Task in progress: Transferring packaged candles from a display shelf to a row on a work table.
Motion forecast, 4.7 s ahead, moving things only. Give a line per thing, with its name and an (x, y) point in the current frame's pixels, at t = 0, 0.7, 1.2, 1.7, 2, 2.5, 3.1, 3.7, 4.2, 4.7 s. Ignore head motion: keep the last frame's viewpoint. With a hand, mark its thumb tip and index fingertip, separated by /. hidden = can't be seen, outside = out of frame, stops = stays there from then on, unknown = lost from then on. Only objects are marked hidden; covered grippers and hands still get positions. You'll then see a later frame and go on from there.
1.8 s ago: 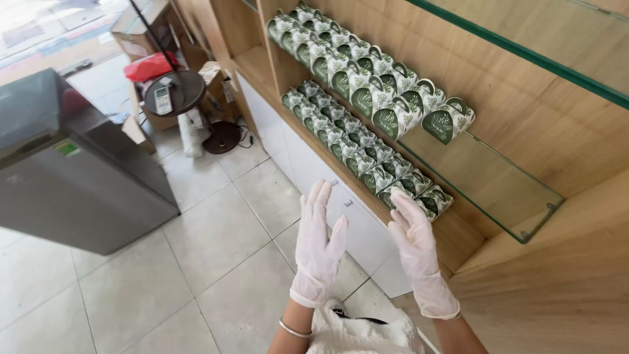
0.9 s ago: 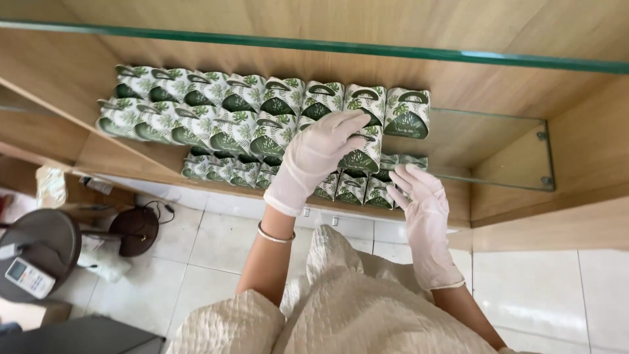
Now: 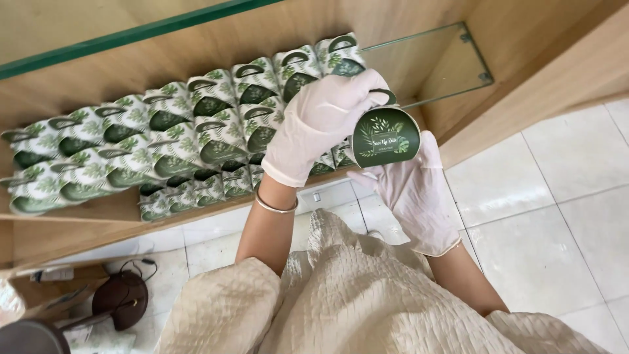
green and white leaf-print candle box: (385, 134) (447, 159) (463, 141) (456, 138) (457, 127) (430, 116) (429, 126) (411, 147) (509, 214) outside
left hand: (380, 98)/(380, 92) (443, 120)/(449, 76) (460, 215)/(475, 176) (459, 214)/(452, 158) (450, 198)/(431, 137) (438, 161)/(392, 100) (409, 145)/(394, 118) (398, 139)/(438, 154) (495, 200)/(531, 235) outside
right hand: (426, 131)/(380, 121) (452, 153)/(435, 142) (490, 131)/(437, 116) (516, 132)/(470, 112) (517, 147)/(476, 128) (445, 148)/(496, 98) (515, 158)/(501, 108) (513, 153)/(498, 117) (597, 193)/(548, 167) outside

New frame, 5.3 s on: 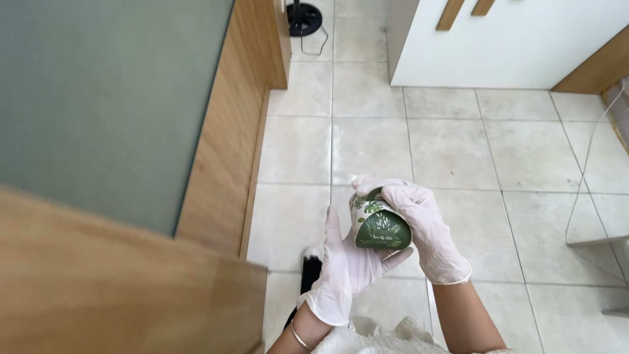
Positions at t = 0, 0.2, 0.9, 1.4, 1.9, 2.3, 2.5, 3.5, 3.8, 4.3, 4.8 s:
green and white leaf-print candle box: (380, 223) (352, 139) outside outside outside outside outside outside outside outside outside
left hand: (327, 208)/(380, 206) (324, 120)/(364, 122) outside outside outside outside outside outside outside outside outside
right hand: (385, 189)/(366, 195) (354, 100)/(340, 111) outside outside outside outside outside outside outside outside outside

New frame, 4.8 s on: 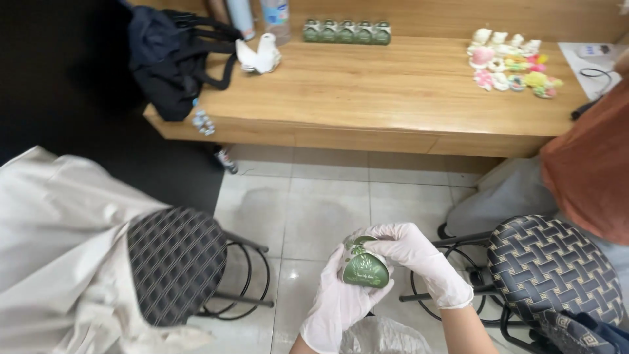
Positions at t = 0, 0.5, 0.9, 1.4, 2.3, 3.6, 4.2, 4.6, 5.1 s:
green and white leaf-print candle box: (365, 265) (402, 139) (410, 86) (412, 50) (407, 29) (402, 33) (401, 27) stops
left hand: (338, 245)/(370, 245) (381, 130)/(405, 143) (386, 94)/(403, 114) (396, 51)/(409, 68) (422, 16)/(438, 31) (403, 28)/(419, 31) (380, 47)/(391, 52) (361, 46)/(368, 50) (330, 119)/(312, 125)
right hand: (367, 248)/(359, 243) (408, 130)/(404, 121) (415, 86)/(414, 76) (422, 49)/(422, 42) (408, 27)/(403, 23) (404, 24)/(407, 25) (417, 76)/(415, 75) (382, 60)/(378, 55) (328, 107)/(314, 101)

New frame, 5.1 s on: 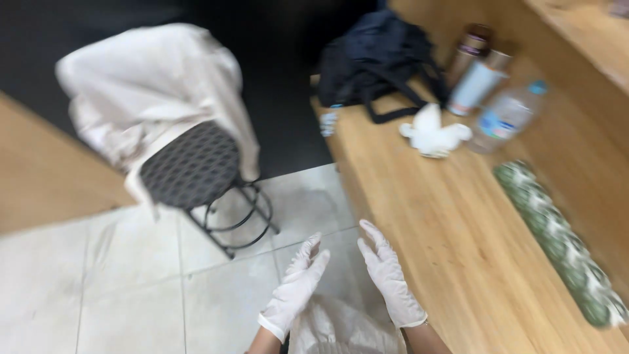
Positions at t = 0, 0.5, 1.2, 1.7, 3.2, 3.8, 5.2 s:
left hand: (326, 256)/(319, 236) (104, 317)/(106, 298) outside outside unknown
right hand: (361, 246)/(364, 225) (189, 267)/(180, 242) outside outside unknown

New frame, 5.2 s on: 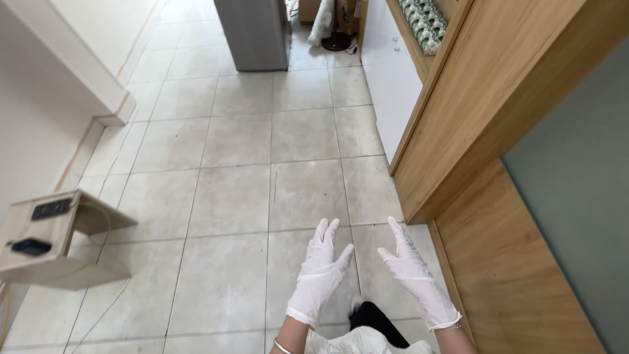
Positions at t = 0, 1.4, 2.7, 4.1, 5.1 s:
left hand: (350, 249)/(333, 219) outside outside outside outside
right hand: (380, 249)/(391, 217) (371, 7)/outside outside outside outside

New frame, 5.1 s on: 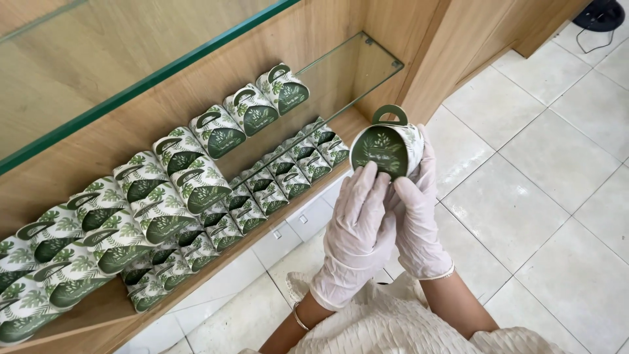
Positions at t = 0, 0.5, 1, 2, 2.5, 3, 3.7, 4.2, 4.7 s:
green and white leaf-print candle box: (385, 149) (380, 143) (371, 153) (416, 160) (480, 137) (537, 120) outside outside outside
left hand: (387, 216)/(383, 174) (395, 211)/(354, 157) (373, 180)/(345, 151) (401, 175)/(388, 160) (475, 174)/(438, 129) (517, 130)/(502, 112) outside outside outside
right hand: (398, 173)/(417, 126) (436, 171)/(404, 136) (393, 206)/(415, 149) (432, 171)/(431, 140) (465, 165)/(522, 124) (541, 157)/(602, 116) outside outside outside

